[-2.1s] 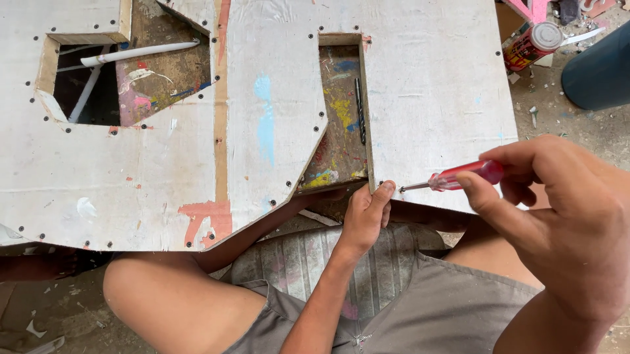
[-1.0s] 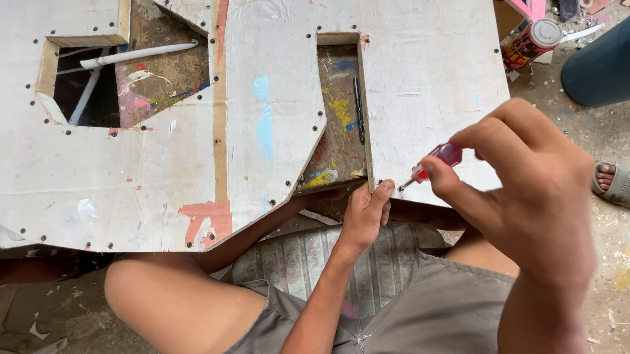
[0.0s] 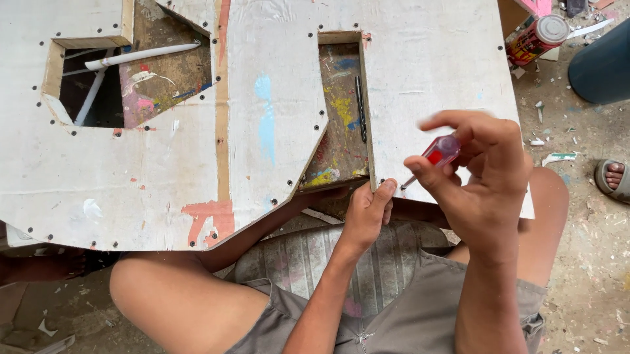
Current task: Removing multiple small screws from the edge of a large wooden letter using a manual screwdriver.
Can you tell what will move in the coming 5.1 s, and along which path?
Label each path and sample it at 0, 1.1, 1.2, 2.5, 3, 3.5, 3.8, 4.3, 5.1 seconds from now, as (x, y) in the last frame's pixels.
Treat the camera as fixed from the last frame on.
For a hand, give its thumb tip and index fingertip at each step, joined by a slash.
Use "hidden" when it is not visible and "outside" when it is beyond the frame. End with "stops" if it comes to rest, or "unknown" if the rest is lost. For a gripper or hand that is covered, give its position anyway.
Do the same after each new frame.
red-handled screwdriver: (433, 159) (439, 180) (433, 164) (438, 152) (443, 157) (435, 155) (440, 159) (437, 158) (434, 163)
left hand: (392, 180)/(386, 205) (391, 180)/(384, 202) (391, 180)/(387, 202) (393, 183)/(390, 198) (392, 183)/(390, 198) (393, 182)/(392, 196) (393, 181)/(384, 199) (406, 193)/(389, 182) (411, 187)/(407, 187)
right hand: (409, 160)/(459, 141) (440, 189)/(422, 164) (418, 172)/(431, 157) (415, 157)/(448, 140) (456, 166)/(434, 130) (410, 163)/(465, 142) (448, 172)/(439, 134) (421, 164)/(457, 144) (422, 179)/(425, 152)

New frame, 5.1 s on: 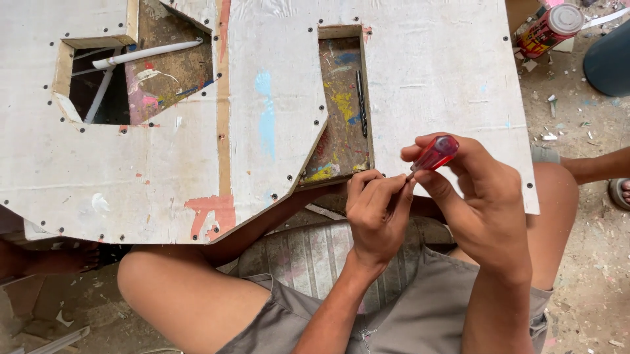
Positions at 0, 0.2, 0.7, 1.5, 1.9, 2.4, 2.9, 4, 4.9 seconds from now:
red-handled screwdriver: (432, 157) (445, 152) (429, 150) (427, 154) (432, 151) (431, 152) (440, 138) (413, 161) (444, 147)
left hand: (411, 182)/(406, 182) (410, 183)/(410, 175) (402, 179)/(407, 167) (398, 179)/(408, 183) (403, 181)/(408, 175) (408, 182)/(418, 174) (412, 183)/(412, 171) (413, 182)/(408, 191) (387, 174)/(390, 158)
right hand: (419, 174)/(423, 145) (410, 150)/(454, 149) (417, 165)/(422, 141) (397, 154)/(426, 148) (403, 154)/(437, 147) (424, 169)/(423, 145) (408, 146)/(451, 129) (429, 186)/(417, 145) (419, 163)/(443, 134)

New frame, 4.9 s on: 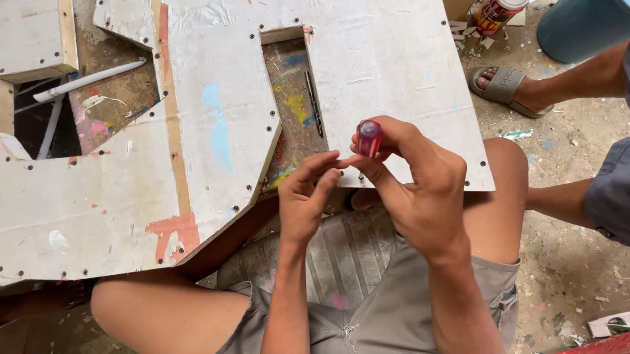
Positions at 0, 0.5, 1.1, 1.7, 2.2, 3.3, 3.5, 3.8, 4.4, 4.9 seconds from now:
red-handled screwdriver: (368, 143) (366, 161) (370, 144) (354, 143) (364, 140) (363, 145) (350, 141) (352, 144) (356, 151) (360, 158)
small black screw: hidden (354, 178) (351, 171) (348, 172) hidden (341, 176) (338, 172) (342, 174) (350, 178) (356, 181)
left hand: (337, 173)/(339, 156) (352, 179)/(354, 168) (361, 175)/(361, 169) (356, 176)/(358, 169) (355, 177)/(359, 173) (345, 173)/(350, 160) (319, 153)/(326, 121) (389, 119)/(408, 93) (391, 99)/(385, 117) (376, 114)/(377, 142)
right hand: (348, 161)/(365, 131) (368, 172)/(359, 137) (371, 162)/(367, 115) (357, 158)/(348, 116) (342, 142)/(380, 141) (351, 161)/(375, 131) (343, 152)/(366, 126) (404, 127)/(401, 149) (395, 142)/(405, 128) (401, 140)/(404, 140)

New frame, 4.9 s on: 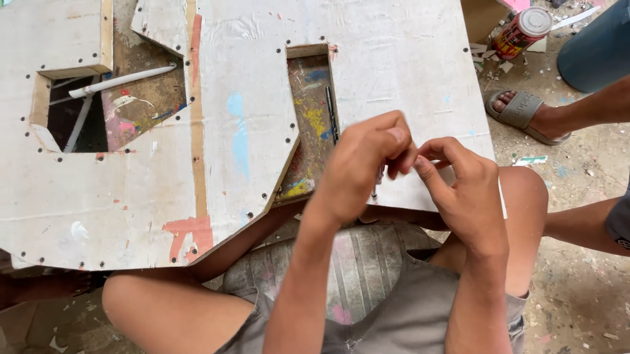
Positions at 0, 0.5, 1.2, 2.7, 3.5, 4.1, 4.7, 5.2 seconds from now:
red-handled screwdriver: (380, 174) (384, 168) (368, 163) (395, 172) (383, 175) (373, 177) (360, 168) (373, 170)
small black screw: (374, 196) (377, 196) hidden hidden hidden hidden (365, 186) (366, 182)
left hand: (399, 133)/(397, 159) (399, 129)/(409, 153) (334, 129)/(390, 175) (393, 159)/(415, 197) (411, 128)/(393, 176) (345, 161)/(392, 177) (377, 119)/(374, 148) (398, 125)/(369, 168)
right hand: (418, 158)/(420, 157) (408, 153)/(413, 157) (394, 152)/(402, 154) (389, 169)/(390, 153) (393, 159)/(403, 157) (386, 155)/(395, 153) (383, 153)/(394, 154) (389, 153)/(400, 159)

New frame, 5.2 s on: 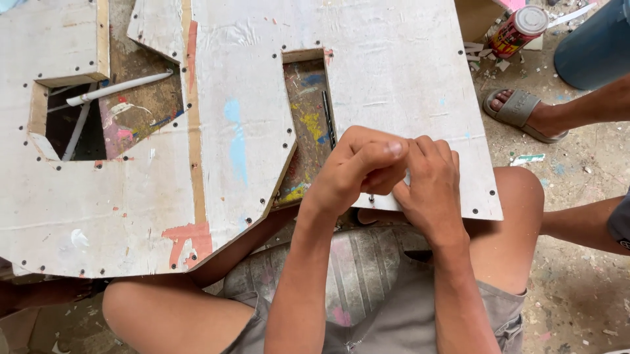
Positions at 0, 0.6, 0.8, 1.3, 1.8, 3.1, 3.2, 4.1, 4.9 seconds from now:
red-handled screwdriver: (378, 188) (394, 191) (384, 185) (388, 181) (392, 176) (407, 185) (399, 187) (373, 171) (387, 172)
left hand: (404, 144)/(374, 186) (384, 160)/(402, 200) (380, 139)/(392, 206) (397, 161)/(408, 214) (369, 152)/(412, 183) (404, 147)/(422, 194) (413, 148)/(418, 201) (393, 135)/(373, 190) (402, 122)/(395, 185)
right hand: (392, 163)/(403, 168) (389, 173)/(398, 163) (382, 170)/(397, 162) (383, 172)/(399, 163) (392, 173)/(396, 159) (392, 176)/(398, 166) (384, 174)/(400, 169) (372, 202)/(364, 213) (380, 199)/(370, 202)

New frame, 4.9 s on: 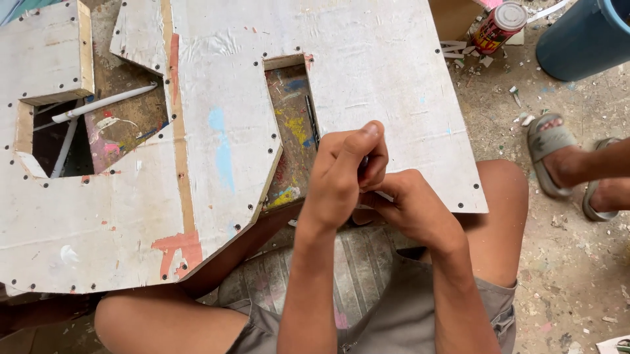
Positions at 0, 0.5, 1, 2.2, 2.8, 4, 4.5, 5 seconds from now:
red-handled screwdriver: (363, 169) (363, 182) hidden hidden (377, 183) (372, 178) (369, 173) (364, 171)
left hand: (373, 119)/(373, 181) (374, 167)/(380, 187) (379, 155)/(373, 198) (381, 147)/(391, 179) (404, 149)/(374, 197) (412, 137)/(387, 192) (404, 143)/(373, 192) (409, 163)/(363, 191)
right hand: (366, 197)/(356, 200) (359, 201)/(363, 203) (359, 199)/(371, 210) (377, 196)/(373, 208) (368, 193)/(371, 203) (370, 197)/(381, 209) (367, 195)/(370, 203) (365, 193)/(363, 200)

